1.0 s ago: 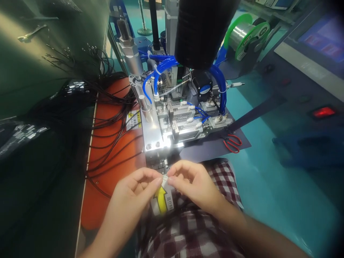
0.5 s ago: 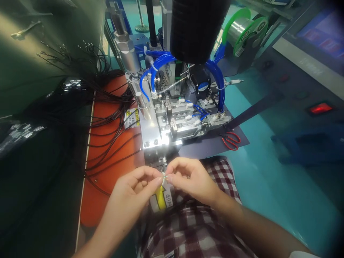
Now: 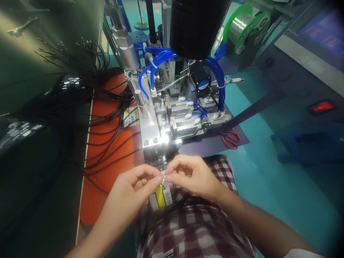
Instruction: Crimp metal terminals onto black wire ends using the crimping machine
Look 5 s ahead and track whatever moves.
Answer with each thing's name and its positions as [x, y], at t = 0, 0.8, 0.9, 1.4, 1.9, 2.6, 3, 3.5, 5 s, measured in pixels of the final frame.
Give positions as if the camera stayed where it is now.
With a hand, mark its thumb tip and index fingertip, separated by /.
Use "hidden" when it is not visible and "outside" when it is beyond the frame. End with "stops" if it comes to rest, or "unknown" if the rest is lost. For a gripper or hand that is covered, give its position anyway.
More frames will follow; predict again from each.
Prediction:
black wire with stripped end: [163, 176] [164, 177] [164, 177] [160, 170] [158, 170] [159, 170] [161, 169] [160, 168] [165, 158]
left hand: [164, 177]/[159, 182] [165, 179]/[159, 184] [166, 181]/[160, 185] [160, 168]/[153, 177] [159, 167]/[151, 176] [162, 170]/[155, 178] [163, 169]/[157, 178] [163, 169]/[157, 176] [151, 167]/[160, 160]
right hand: [164, 179]/[166, 177] [163, 175]/[167, 180] [165, 175]/[168, 180] [162, 172]/[164, 172] [158, 172]/[162, 173] [160, 169]/[161, 171] [162, 167]/[165, 172] [163, 165]/[167, 172] [167, 154]/[171, 160]

